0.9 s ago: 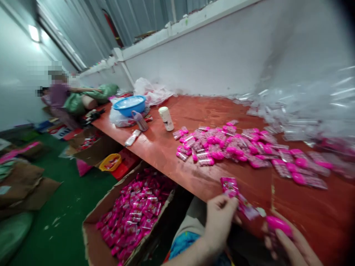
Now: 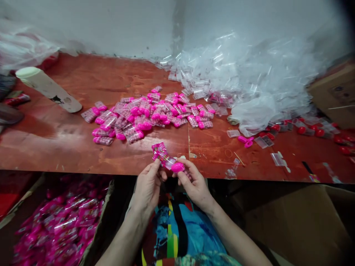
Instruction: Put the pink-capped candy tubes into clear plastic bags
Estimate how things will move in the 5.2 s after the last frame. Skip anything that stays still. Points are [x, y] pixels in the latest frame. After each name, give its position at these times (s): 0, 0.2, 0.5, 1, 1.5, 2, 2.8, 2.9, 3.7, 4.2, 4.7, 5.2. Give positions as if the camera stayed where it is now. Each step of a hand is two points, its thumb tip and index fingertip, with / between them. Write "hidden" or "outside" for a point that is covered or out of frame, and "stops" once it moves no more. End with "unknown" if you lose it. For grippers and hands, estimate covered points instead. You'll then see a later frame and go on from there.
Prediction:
pink-capped candy tube: [181, 170] [183, 171] [182, 169] [181, 172] [183, 170] [183, 186] [195, 182] [195, 179] [185, 177] [151, 168] [186, 180] [169, 176]
pink printed clear bag: [167, 162] [165, 160] [167, 160] [168, 162] [167, 161] [171, 164] [176, 166] [177, 166] [174, 163] [134, 158] [181, 171] [164, 171]
left hand: [160, 160]/[164, 168] [160, 159]/[162, 165] [160, 159]/[164, 164] [164, 162]/[165, 170] [167, 162]/[169, 170] [168, 161]/[170, 167] [174, 163]/[176, 166] [174, 163]/[176, 166] [183, 169]/[184, 169] [141, 161]/[147, 163] [183, 178]/[186, 185] [170, 174]/[175, 181]
right hand: [179, 173]/[176, 161] [186, 167]/[180, 157] [177, 173]/[180, 160] [177, 179]/[179, 163] [178, 178]/[182, 161] [182, 194]/[178, 176] [194, 188]/[190, 176] [192, 185]/[191, 172] [183, 187]/[190, 165] [153, 175]/[151, 159] [187, 187]/[190, 171] [173, 182]/[173, 167]

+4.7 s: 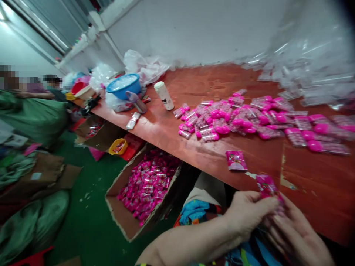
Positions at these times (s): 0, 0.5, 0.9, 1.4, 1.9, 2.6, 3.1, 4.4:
pink-capped candy tube: [276, 205] [254, 187] [261, 187] [212, 173] hidden hidden hidden hidden
pink printed clear bag: [268, 189] [247, 179] [256, 181] [210, 171] hidden hidden hidden hidden
stack of pink printed bags: [236, 160] [236, 160] [236, 160] [236, 160] [233, 155] [243, 150] [260, 152] [244, 150]
pink-capped candy tube: [327, 148] [327, 148] [327, 148] [327, 148] [327, 148] [327, 148] [327, 148] [264, 175]
pink printed clear bag: hidden hidden hidden hidden hidden hidden [242, 145] [250, 156]
left hand: [282, 200]/[281, 211] [263, 187]/[265, 198] [268, 188]/[269, 191] [211, 171]/[203, 162] [209, 164]/[207, 160] [247, 159]/[241, 168] [264, 153]/[258, 164] [247, 156]/[245, 163]
right hand: [274, 214]/[276, 195] [261, 197]/[256, 180] [265, 195]/[258, 182] [249, 193]/[242, 180] [236, 165]/[235, 152] [254, 163]/[255, 152] [268, 158]/[260, 148] [263, 174]/[264, 164]

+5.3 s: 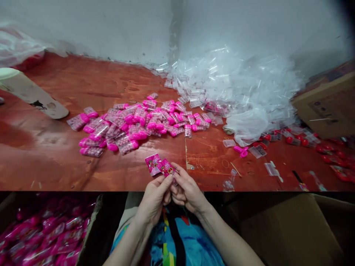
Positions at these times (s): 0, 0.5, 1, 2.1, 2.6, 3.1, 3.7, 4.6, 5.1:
pink-capped candy tube: [170, 172] [157, 178] hidden hidden hidden hidden hidden hidden hidden
pink printed clear bag: [166, 168] [154, 176] hidden hidden hidden hidden hidden hidden hidden
pink-capped candy tube: [129, 147] [129, 147] [129, 147] [129, 147] [129, 147] [129, 147] hidden hidden [159, 176]
pink printed clear bag: hidden hidden hidden hidden hidden [127, 176] [105, 196] [109, 210] [117, 206]
left hand: [173, 175]/[173, 189] [157, 183]/[159, 186] [100, 209]/[103, 210] [155, 171]/[156, 173] [160, 165]/[159, 169] [123, 169]/[126, 180] [89, 190]/[108, 192] [106, 200]/[115, 207] [110, 192]/[120, 195]
right hand: [176, 175]/[170, 165] [162, 187]/[158, 173] [160, 174]/[155, 168] [163, 159]/[163, 163] [162, 163]/[161, 173] [149, 158]/[156, 164] unknown

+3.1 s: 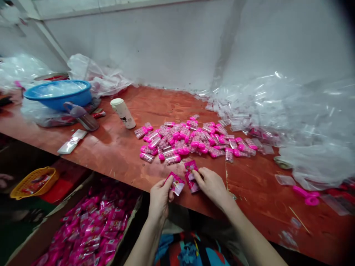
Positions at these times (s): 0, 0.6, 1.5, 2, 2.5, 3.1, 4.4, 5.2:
pink-capped candy tube: [172, 159] hidden hidden [204, 191] [205, 194] [208, 188] [200, 201] hidden
pink printed clear bag: [176, 183] [159, 195] [163, 208] [173, 207] [190, 195] [193, 199] [196, 196] hidden
left hand: [175, 176]/[174, 186] [152, 186]/[159, 193] [163, 198]/[166, 208] [170, 192]/[173, 198] [192, 197]/[190, 210] [194, 195]/[194, 201] [204, 205]/[203, 216] [118, 221]/[113, 225]

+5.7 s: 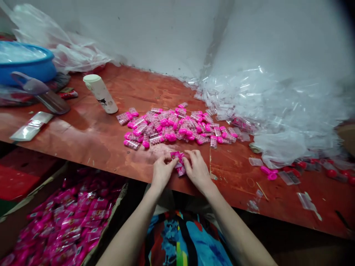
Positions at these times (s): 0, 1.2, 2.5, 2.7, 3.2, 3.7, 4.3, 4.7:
pink-capped candy tube: hidden hidden [180, 172] [182, 176] [183, 180] [182, 178] [178, 177] [178, 178]
pink printed clear bag: hidden [166, 164] [160, 165] [165, 167] [167, 169] [168, 168] [166, 167] [169, 170]
left hand: [179, 158]/[175, 159] [166, 164]/[167, 172] [158, 169]/[156, 172] [164, 170]/[163, 173] [177, 174]/[175, 184] [177, 174]/[174, 185] [176, 174]/[176, 190] [175, 174]/[178, 187]
right hand: [185, 158]/[184, 152] [171, 161]/[171, 168] [176, 173]/[178, 165] [178, 179]/[180, 169] [178, 188]/[181, 172] [180, 183]/[180, 169] [179, 180]/[177, 167] [176, 183]/[175, 170]

